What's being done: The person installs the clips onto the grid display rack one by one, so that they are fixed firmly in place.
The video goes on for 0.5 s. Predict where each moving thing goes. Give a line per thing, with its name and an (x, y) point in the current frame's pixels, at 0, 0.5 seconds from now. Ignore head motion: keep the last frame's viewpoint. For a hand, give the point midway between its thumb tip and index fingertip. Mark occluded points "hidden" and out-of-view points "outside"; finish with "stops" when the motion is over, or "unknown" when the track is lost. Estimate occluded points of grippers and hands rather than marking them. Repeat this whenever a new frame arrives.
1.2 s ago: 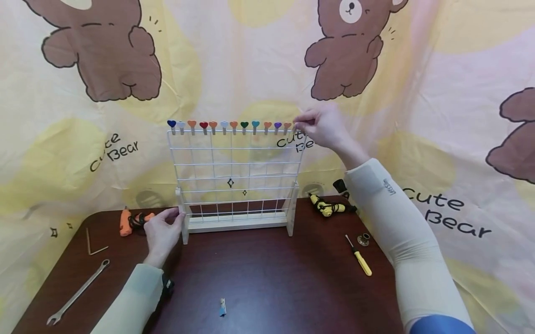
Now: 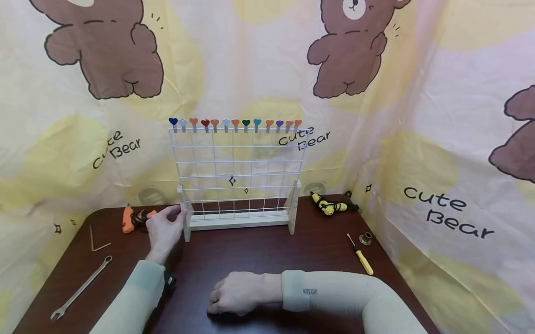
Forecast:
light blue heart clip: (241, 267) (253, 241)
right hand: (219, 312) (257, 240)

